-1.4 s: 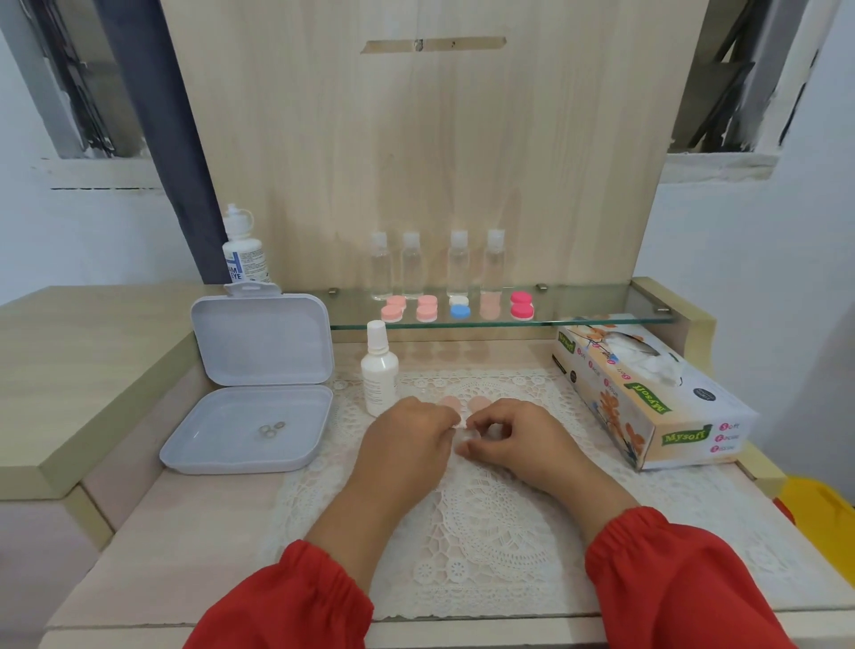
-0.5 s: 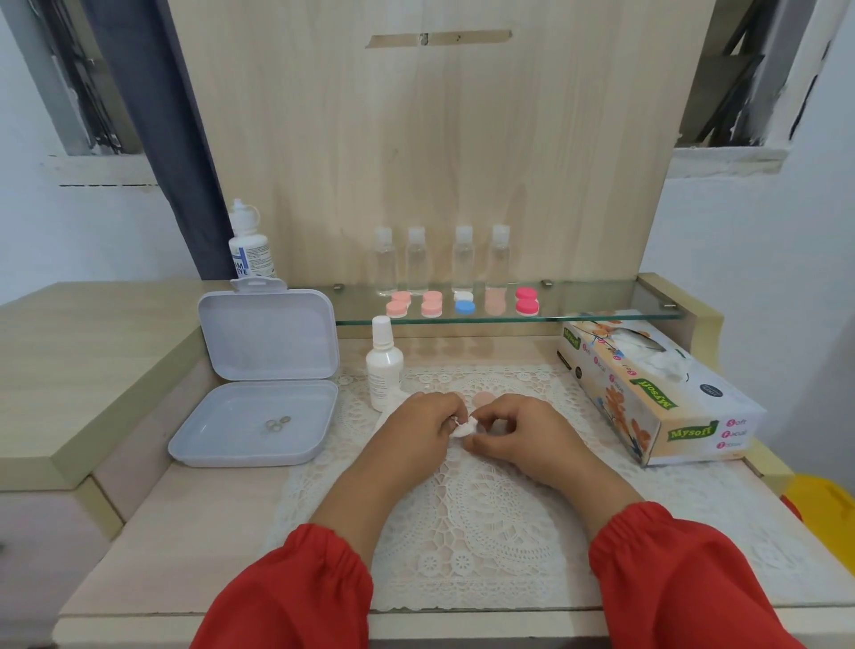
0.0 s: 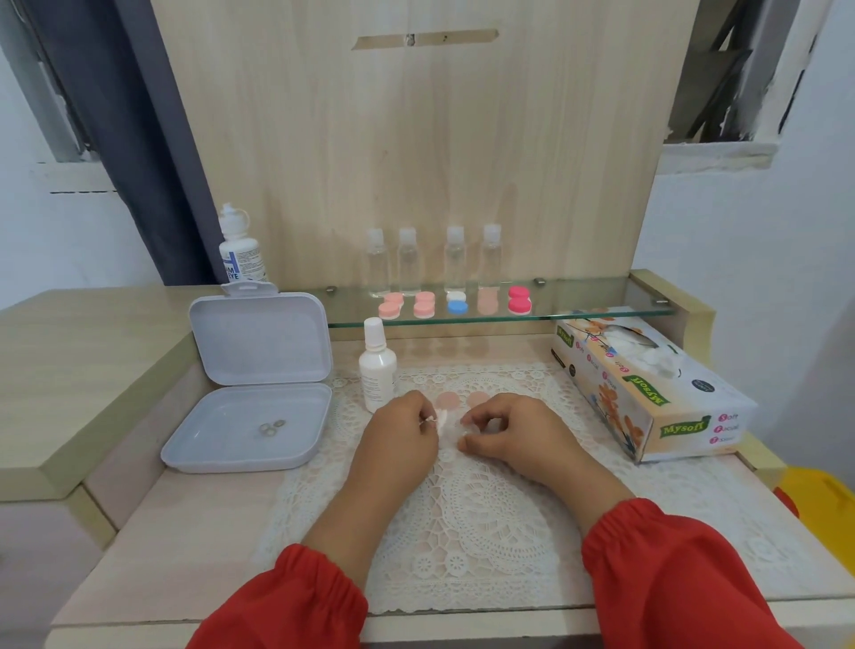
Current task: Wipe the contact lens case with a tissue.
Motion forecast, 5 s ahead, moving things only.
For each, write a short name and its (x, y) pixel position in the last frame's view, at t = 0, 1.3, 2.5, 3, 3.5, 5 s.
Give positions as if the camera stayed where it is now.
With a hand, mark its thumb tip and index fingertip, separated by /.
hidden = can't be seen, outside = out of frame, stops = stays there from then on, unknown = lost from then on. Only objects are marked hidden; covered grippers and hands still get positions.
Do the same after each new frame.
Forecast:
white tissue: (444, 420) (432, 424) (474, 411) (491, 420) (481, 455) (492, 375)
clear contact lens case: (470, 427) (479, 397) hidden (440, 399) (457, 412) (444, 395)
left hand: (420, 411)/(432, 410) (425, 393)/(431, 379) (458, 414)/(458, 382) (451, 411)/(454, 381) (463, 427)/(468, 397) (449, 406)/(448, 378)
right hand: (455, 440)/(460, 422) (472, 402)/(473, 385) (481, 396)/(469, 400) (492, 371)/(478, 396) (483, 416)/(477, 425) (475, 387)/(490, 356)

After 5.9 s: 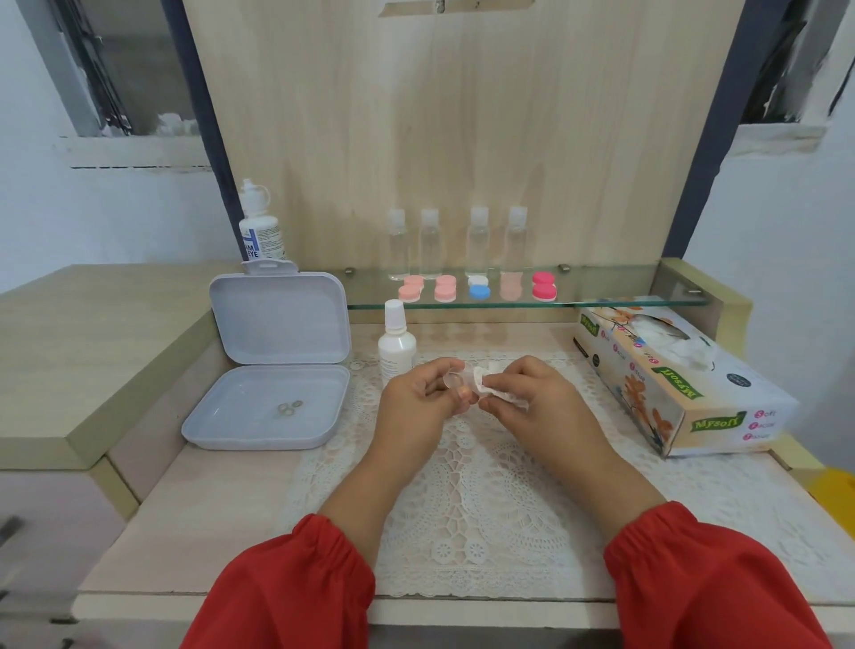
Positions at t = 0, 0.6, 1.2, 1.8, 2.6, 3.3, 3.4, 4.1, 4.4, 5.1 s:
white tissue: (492, 381) (523, 357) (491, 387) (508, 376) (505, 406) (494, 404) (495, 410) (459, 373) (428, 360) (468, 392)
clear contact lens case: (461, 381) (474, 378) (470, 388) (488, 389) (482, 381) (471, 371) (475, 377) (494, 381) (498, 374) (491, 391)
left hand: (468, 390)/(469, 363) (472, 386)/(472, 360) (478, 397)/(482, 374) (489, 402)/(493, 373) (486, 397)/(486, 366) (472, 395)/(464, 360) (473, 393)/(474, 369) (465, 376)/(469, 370) (431, 353)/(426, 355) (467, 386)/(475, 396)
right hand: (480, 396)/(478, 376) (510, 361)/(511, 353) (489, 406)/(487, 401) (506, 379)/(511, 386) (507, 359)/(470, 393) (485, 388)/(481, 363) (482, 388)/(477, 361) (484, 393)/(488, 367) (494, 389)/(501, 366) (485, 404)/(490, 381)

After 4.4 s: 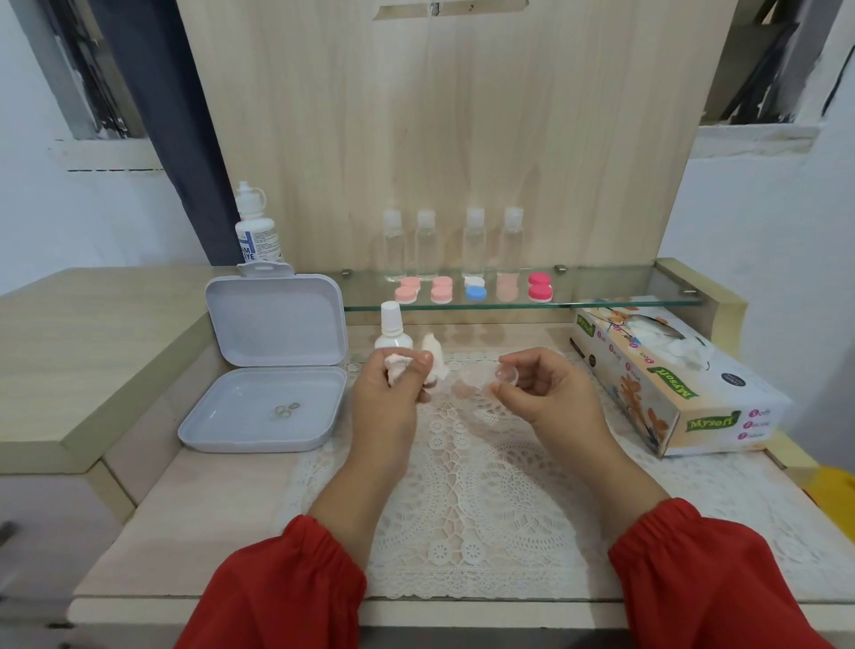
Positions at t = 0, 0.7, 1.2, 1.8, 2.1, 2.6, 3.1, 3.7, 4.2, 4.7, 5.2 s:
white tissue: (425, 361) (464, 393) (466, 408) (466, 387) (465, 390) (448, 390) (444, 402) (443, 389) (433, 398) (420, 396) (430, 398)
clear contact lens case: (494, 375) (487, 392) (487, 393) (490, 387) (486, 390) (481, 392) (470, 400) (479, 394) (471, 395) (485, 413) (482, 421)
left hand: (427, 354)/(423, 356) (463, 387)/(472, 397) (479, 399)/(476, 391) (474, 392)/(471, 402) (469, 390)/(463, 399) (471, 387)/(470, 382) (452, 389)/(454, 400) (468, 386)/(467, 389) (440, 387)/(442, 387) (427, 384)/(428, 382) (438, 390)/(438, 388)
right hand: (490, 390)/(497, 367) (482, 405)/(487, 382) (483, 407)/(486, 385) (485, 396)/(490, 375) (477, 403)/(484, 381) (477, 407)/(482, 383) (466, 422)/(469, 393) (476, 410)/(480, 384) (472, 412)/(476, 389) (483, 413)/(489, 401) (504, 383)/(499, 382)

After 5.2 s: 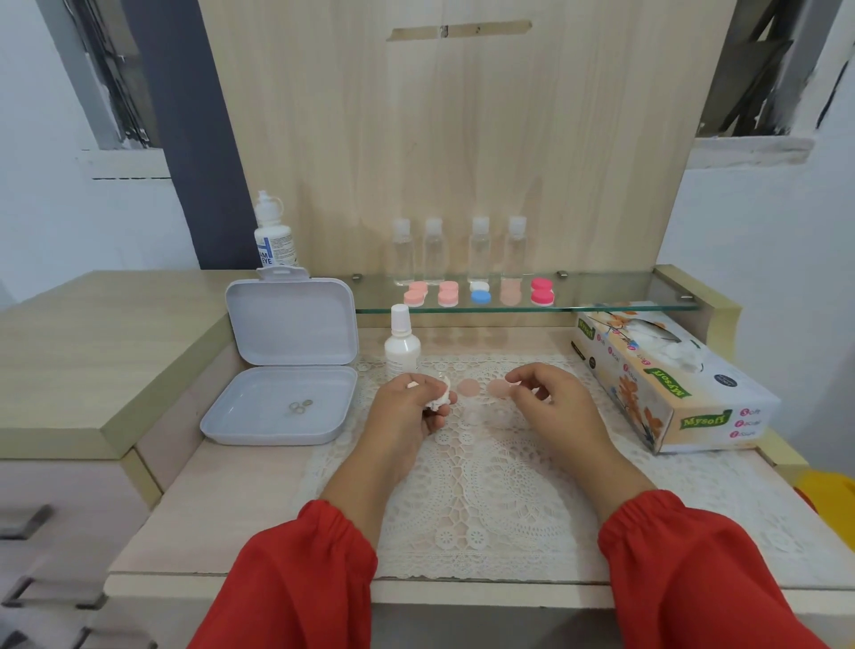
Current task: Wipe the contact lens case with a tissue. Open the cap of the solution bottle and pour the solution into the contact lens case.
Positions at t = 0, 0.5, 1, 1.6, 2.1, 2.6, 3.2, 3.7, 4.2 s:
white tissue: (437, 396) (422, 402) (231, 445) hidden hidden hidden hidden hidden hidden
white solution bottle: (402, 355) (402, 355) (402, 355) (402, 355) (402, 355) (402, 355) (402, 355) (418, 347) (440, 361)
white bottle cap: (401, 318) (401, 318) (401, 318) (401, 318) (401, 318) (401, 318) (401, 318) (427, 295) (493, 342)
left hand: (444, 389)/(444, 386) (414, 399)/(426, 393) (216, 448)/(239, 437) outside outside (158, 502)/(178, 503) (415, 384)/(391, 357) (435, 348)/(420, 328) (432, 339)/(427, 348)
right hand: (507, 382)/(502, 381) (489, 370)/(479, 381) (248, 407)/(234, 418) outside outside (205, 428)/(195, 438) (493, 343)/(483, 343) (507, 330)/(503, 337) (481, 350)/(478, 333)

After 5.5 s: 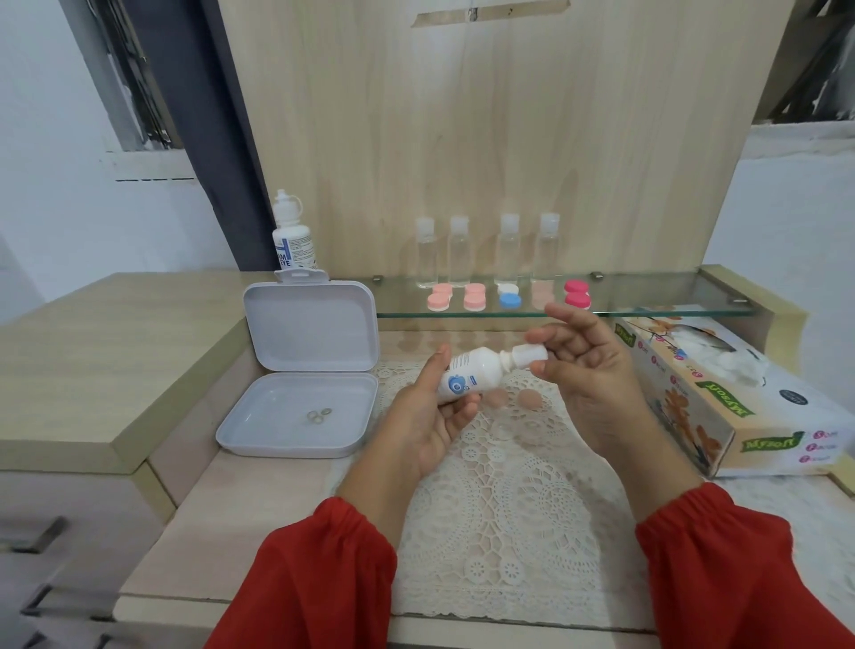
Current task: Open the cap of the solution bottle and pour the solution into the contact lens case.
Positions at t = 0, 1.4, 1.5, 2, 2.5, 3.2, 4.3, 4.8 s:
clear contact lens case: hidden (524, 393) (524, 392) (519, 391) (518, 390) (517, 391) (511, 396) (507, 398)
white solution bottle: (472, 373) (429, 359) (431, 359) (435, 354) (433, 354) (432, 351) (444, 355) (454, 359)
left hand: (451, 345)/(472, 373) (425, 335)/(437, 351) (437, 337)/(440, 352) (448, 339)/(424, 338) (445, 338)/(422, 337) (445, 337)/(422, 338) (455, 338)/(436, 340) (468, 348)/(445, 344)
right hand: (534, 369)/(543, 309) (513, 395)/(522, 383) (513, 393)/(522, 381) (511, 396)/(521, 381) (511, 395)/(521, 383) (509, 397)/(520, 385) (503, 405)/(516, 390) (498, 409)/(511, 390)

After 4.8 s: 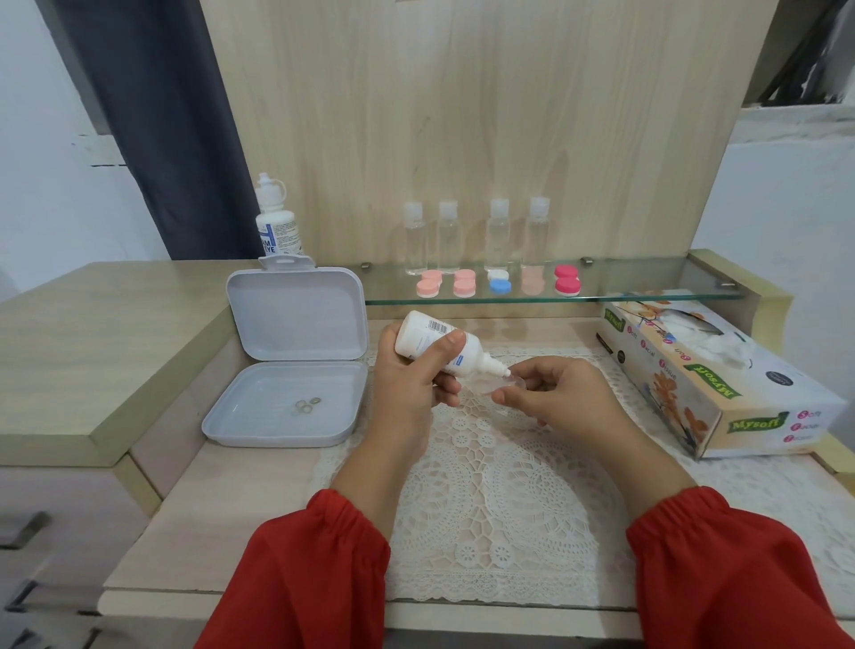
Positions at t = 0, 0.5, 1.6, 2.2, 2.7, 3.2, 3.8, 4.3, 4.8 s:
clear contact lens case: (497, 384) (497, 385) (498, 382) (511, 417) stops
white solution bottle: (444, 345) (444, 346) (443, 347) (420, 345) (421, 347) (432, 351) (442, 348) (445, 344) (452, 347)
white bottle cap: hidden hidden hidden (550, 371) (530, 362) (507, 352) (509, 348) (513, 341) (520, 349)
left hand: (458, 334)/(435, 330) (459, 335)/(436, 330) (454, 331)/(439, 332) (422, 322)/(430, 336) (419, 325)/(429, 341) (433, 328)/(439, 342) (446, 328)/(457, 342) (451, 326)/(462, 337) (459, 330)/(469, 339)
right hand: (489, 395)/(502, 375) (490, 396)/(501, 377) (490, 394)/(503, 375) (502, 438)/(509, 408) (543, 379)/(539, 361) (508, 370)/(513, 344) (510, 361)/(515, 332) (516, 356)/(518, 332) (538, 334)/(522, 371)

